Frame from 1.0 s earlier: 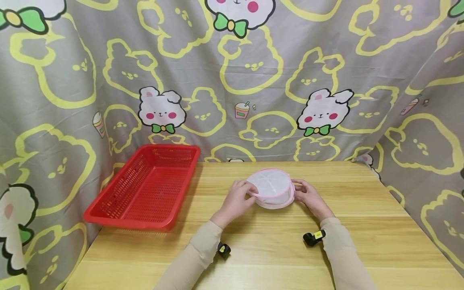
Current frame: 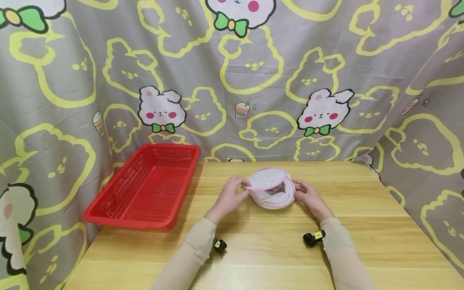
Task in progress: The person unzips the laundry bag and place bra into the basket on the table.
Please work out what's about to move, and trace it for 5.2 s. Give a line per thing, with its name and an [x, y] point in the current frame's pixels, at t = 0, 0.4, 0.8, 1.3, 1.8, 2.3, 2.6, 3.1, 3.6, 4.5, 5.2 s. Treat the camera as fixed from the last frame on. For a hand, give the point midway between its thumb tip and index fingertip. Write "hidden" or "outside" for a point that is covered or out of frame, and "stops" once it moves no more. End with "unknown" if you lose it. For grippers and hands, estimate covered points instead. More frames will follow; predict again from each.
white mesh laundry bag with pink trim: [272, 189] [271, 189] [270, 189] [269, 188] [268, 188] [267, 187] [266, 187] [265, 187] stops
left hand: [250, 189] [248, 187] [246, 184] [245, 183] [242, 179] [238, 176] [236, 174] [232, 172] [228, 171] [221, 172] [218, 175]

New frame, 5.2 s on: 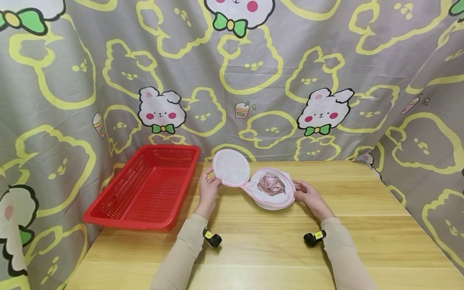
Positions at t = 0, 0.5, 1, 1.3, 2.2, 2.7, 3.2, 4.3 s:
left hand: [218, 175] [217, 178] [216, 180] [216, 182] [215, 182] [211, 181] [210, 178] [228, 170]

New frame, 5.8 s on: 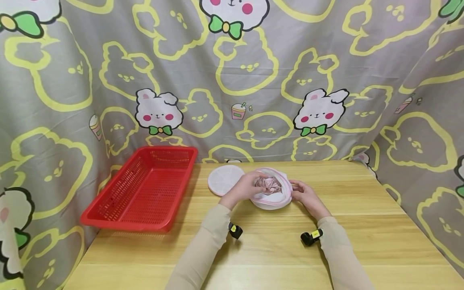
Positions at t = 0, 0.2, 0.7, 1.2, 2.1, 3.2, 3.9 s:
left hand: [268, 184] [269, 186] [271, 191] [271, 193] [271, 194] [266, 186] [261, 185]

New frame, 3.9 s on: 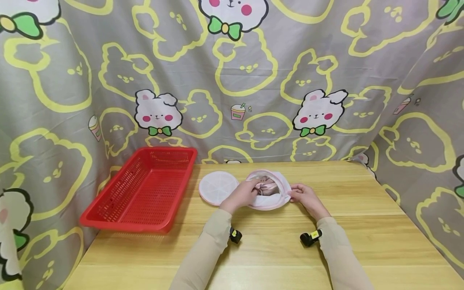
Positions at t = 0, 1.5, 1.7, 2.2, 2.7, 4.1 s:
pink satin bra: [267, 186] [262, 182] [261, 182] [260, 180] [258, 178] [242, 168]
left hand: [261, 186] [254, 185] [253, 183] [252, 180] [250, 178] [232, 170]

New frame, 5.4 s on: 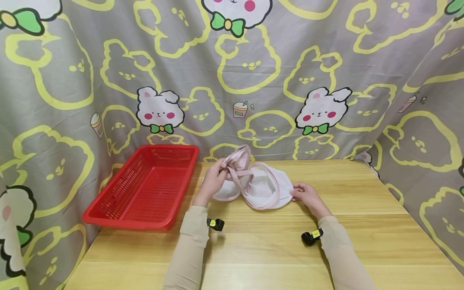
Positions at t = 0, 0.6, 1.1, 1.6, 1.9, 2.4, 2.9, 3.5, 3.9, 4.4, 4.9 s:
pink satin bra: [238, 164] [232, 160] [228, 158] [226, 158] [225, 157] [223, 154] [219, 149] [213, 141] [208, 137] [200, 133] [191, 134]
left hand: [229, 165] [223, 163] [220, 161] [217, 161] [216, 160] [214, 156] [209, 150] [204, 143] [199, 139] [190, 136] [181, 136]

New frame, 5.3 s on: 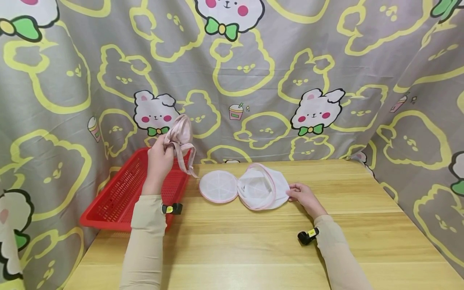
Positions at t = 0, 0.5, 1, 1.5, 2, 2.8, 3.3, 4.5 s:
pink satin bra: [180, 137] [172, 137] [165, 139] [162, 142] [160, 147] [162, 153] [164, 159] [163, 165]
left hand: [170, 139] [161, 139] [155, 142] [151, 143] [150, 148] [151, 154] [153, 159] [154, 165]

